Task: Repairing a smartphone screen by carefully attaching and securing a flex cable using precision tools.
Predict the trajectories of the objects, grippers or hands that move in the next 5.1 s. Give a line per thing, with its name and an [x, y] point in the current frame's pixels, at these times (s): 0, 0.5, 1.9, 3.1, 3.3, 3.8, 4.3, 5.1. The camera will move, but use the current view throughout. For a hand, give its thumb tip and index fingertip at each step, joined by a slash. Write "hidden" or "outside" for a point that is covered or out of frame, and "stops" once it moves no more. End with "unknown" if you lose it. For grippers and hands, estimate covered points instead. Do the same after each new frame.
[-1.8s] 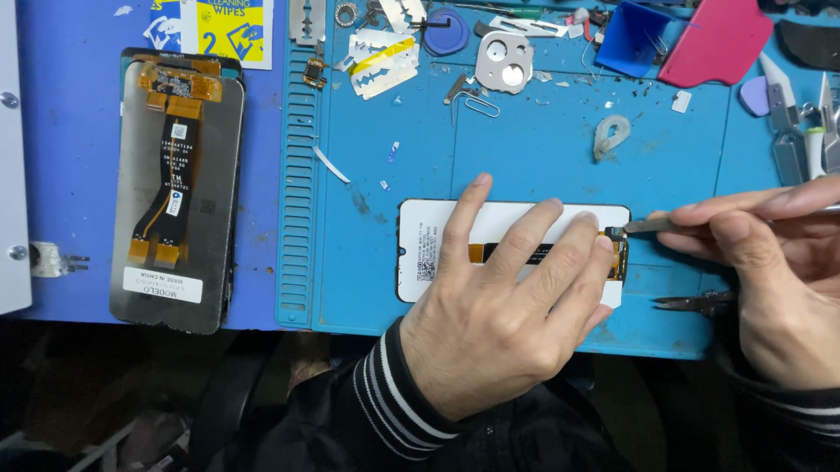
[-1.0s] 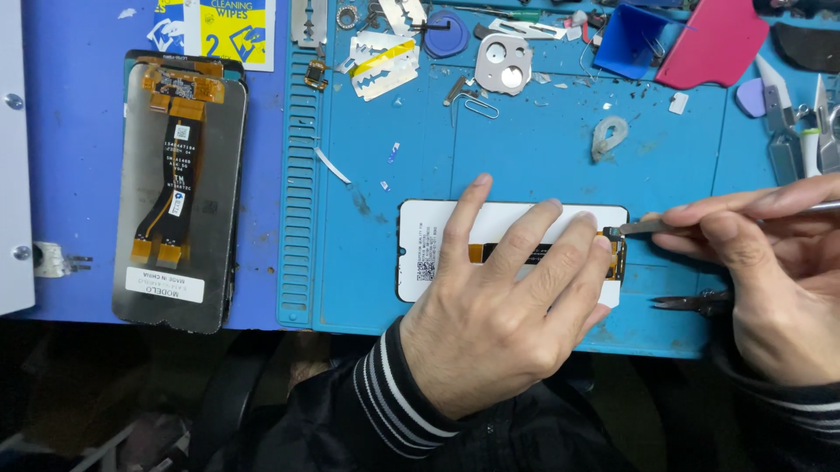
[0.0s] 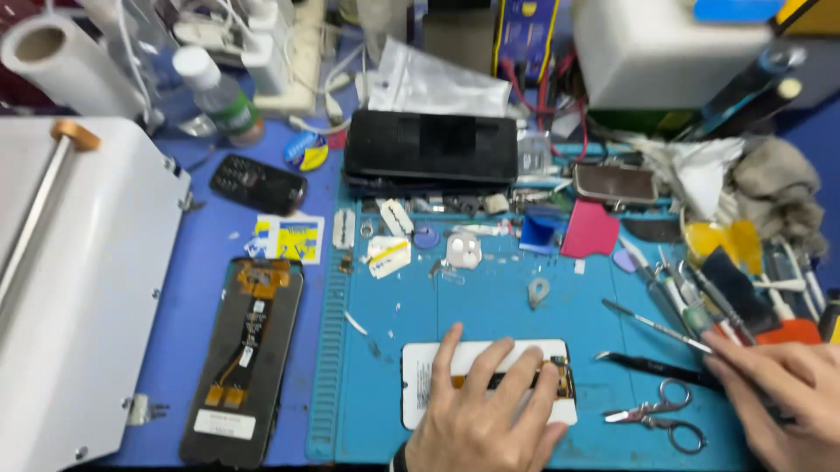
metal spatula pry tool: [672, 333] [647, 357] stops
black curved tweezers: [676, 372] [655, 360] [683, 378] [723, 418] [720, 421] [712, 421] stops
left hand: [565, 425]/[552, 374] [579, 426]/[556, 378] [578, 428]/[563, 381] [565, 419]/[548, 383] [564, 409]/[545, 382] [562, 406]/[545, 378] [562, 408]/[545, 380] [564, 414]/[546, 382]
right hand: [713, 355]/[710, 330] [679, 388]/[661, 347] [655, 394]/[652, 359] [613, 388]/[639, 386] [611, 383]/[630, 388] [604, 383]/[624, 389] [607, 383]/[629, 391] [615, 386]/[633, 392]

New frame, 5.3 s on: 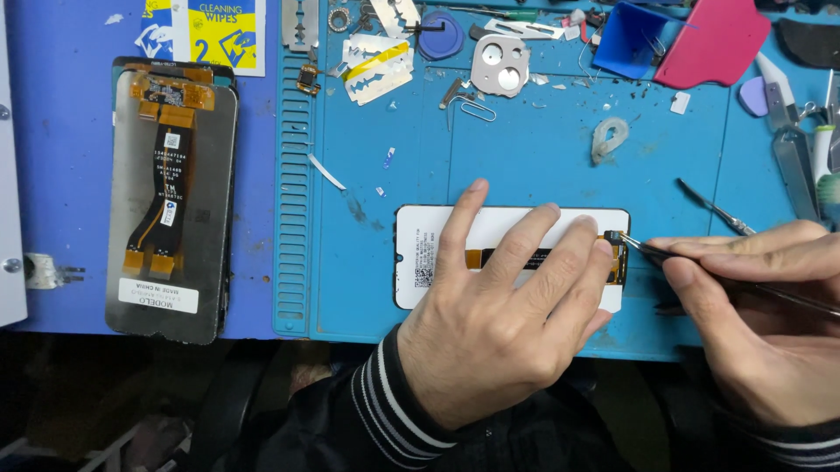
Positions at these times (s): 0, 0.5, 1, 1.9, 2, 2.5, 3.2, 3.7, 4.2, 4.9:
black curved tweezers: [751, 282] [750, 282] [748, 275] [753, 289] [754, 290] [781, 273] [774, 293] [781, 299] [786, 306] [804, 303]
left hand: [613, 287]/[602, 248] [613, 285]/[601, 248] [611, 286]/[601, 249] [612, 288]/[601, 248] [612, 288]/[600, 248] [619, 292]/[610, 247] [665, 325]/[627, 242] [659, 323]/[629, 245] [661, 331]/[629, 249] [630, 312]/[629, 252]
right hand: [671, 252]/[694, 268] [668, 252]/[693, 266] [666, 249]/[707, 269] [666, 253]/[717, 271] [668, 249]/[712, 272] [685, 249]/[726, 276] [681, 244]/[691, 251] [681, 252]/[692, 260] [688, 253]/[698, 270] [688, 260]/[718, 272]

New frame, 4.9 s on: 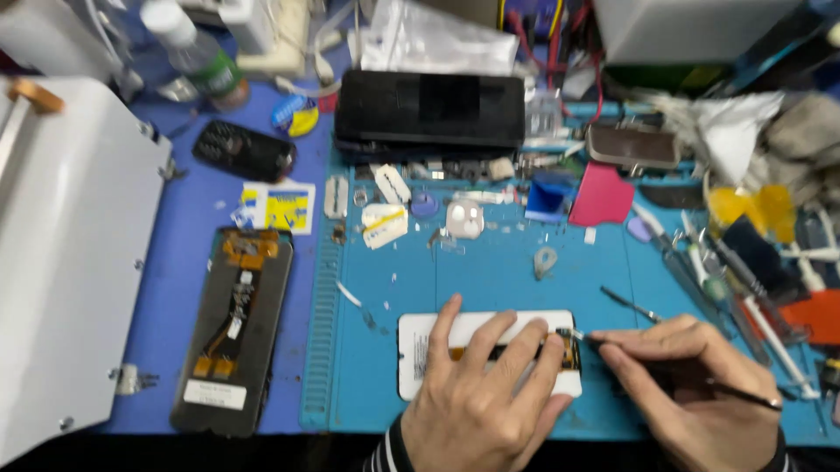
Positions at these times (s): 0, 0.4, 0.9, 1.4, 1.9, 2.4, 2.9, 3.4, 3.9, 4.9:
black curved tweezers: [682, 371] [664, 370] [654, 370] [655, 366] [654, 363] [655, 368] [657, 373] [665, 397] [697, 381] [700, 366]
left hand: [570, 390]/[556, 343] [557, 381]/[540, 347] [556, 375]/[538, 345] [553, 376]/[537, 347] [555, 381]/[537, 350] [554, 380]/[537, 350] [554, 384]/[537, 351] [535, 364]/[538, 365] [540, 377]/[538, 391] [543, 408]/[541, 408]
right hand: [605, 348]/[624, 355] [600, 353]/[633, 359] [595, 347]/[626, 360] [598, 346]/[627, 356] [598, 352]/[633, 359] [600, 357]/[631, 364] [600, 366]/[631, 371] [598, 397]/[629, 397] [623, 376]/[639, 378] [632, 356]/[647, 359]

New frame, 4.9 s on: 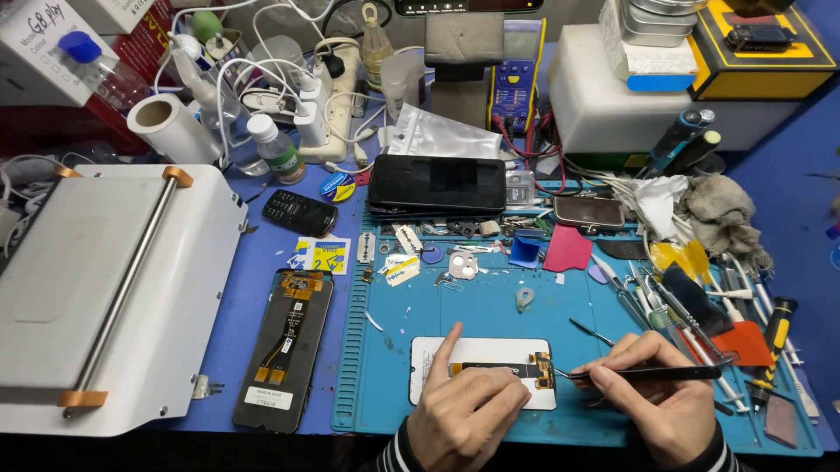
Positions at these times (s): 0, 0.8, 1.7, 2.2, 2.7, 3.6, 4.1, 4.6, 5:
black curved tweezers: [646, 374] [644, 363] [644, 360] [644, 361] [644, 361] [644, 364] [642, 362] [650, 355] [671, 360]
left hand: [518, 392]/[520, 398] [533, 402]/[527, 395] [536, 395]/[524, 392] [539, 399]/[508, 409] [532, 430]/[486, 430] unknown
right hand: [595, 370]/[607, 373] [594, 359]/[605, 361] [592, 356]/[604, 358] [591, 358]/[602, 358] [591, 357]/[602, 359] [589, 358]/[601, 360] [589, 357]/[602, 358] [601, 350]/[612, 334] [642, 360]/[635, 332]

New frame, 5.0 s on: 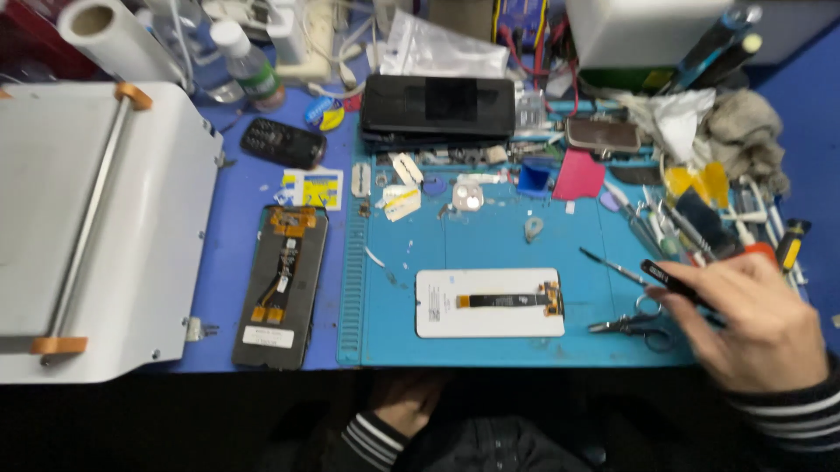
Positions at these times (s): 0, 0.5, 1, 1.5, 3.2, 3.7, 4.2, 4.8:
black curved tweezers: [682, 291] [652, 295] stops
grey cleaning rag: [745, 134] hidden hidden hidden hidden [768, 110] [814, 292] [494, 413]
left hand: [435, 393]/[443, 379] [456, 425]/[471, 414] [596, 416]/[560, 318] [572, 400]/[546, 315] outside/[556, 467] unknown
right hand: [662, 295]/[659, 267] [635, 321]/[632, 297] [625, 333]/[616, 325] [636, 341]/[635, 330] [652, 327]/[657, 319] [747, 116]/[813, 57] [808, 266]/[832, 249] [487, 405]/[564, 416]

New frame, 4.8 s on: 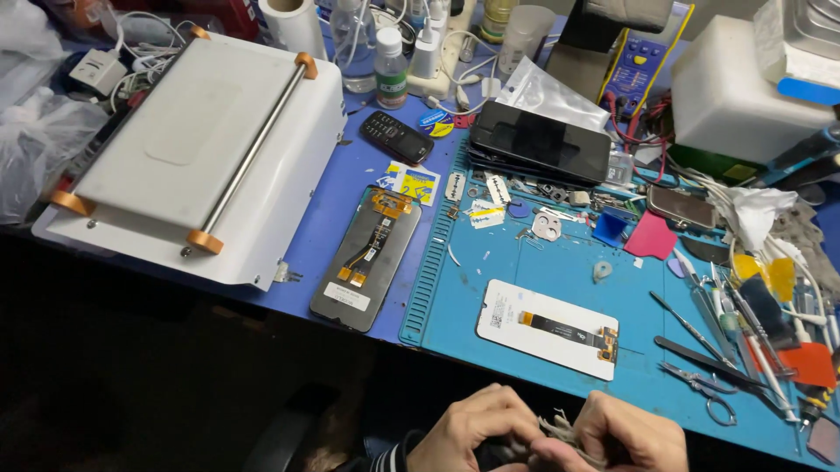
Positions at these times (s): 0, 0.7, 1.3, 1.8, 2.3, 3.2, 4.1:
grey cleaning rag: [549, 439] [539, 456] [575, 460] [562, 431] [566, 431] [580, 457] [599, 435]
left hand: [539, 465]/[543, 448] [546, 451]/[563, 444] [553, 463]/[526, 454] [528, 448]/[510, 444] [538, 436]/[534, 435] [535, 464]/outside [530, 457]/[541, 416]
right hand: [531, 436]/[608, 464] outside [574, 463]/[577, 452] [604, 415]/[617, 392] [625, 439]/[639, 415] outside/[563, 403] [643, 446]/[645, 368]

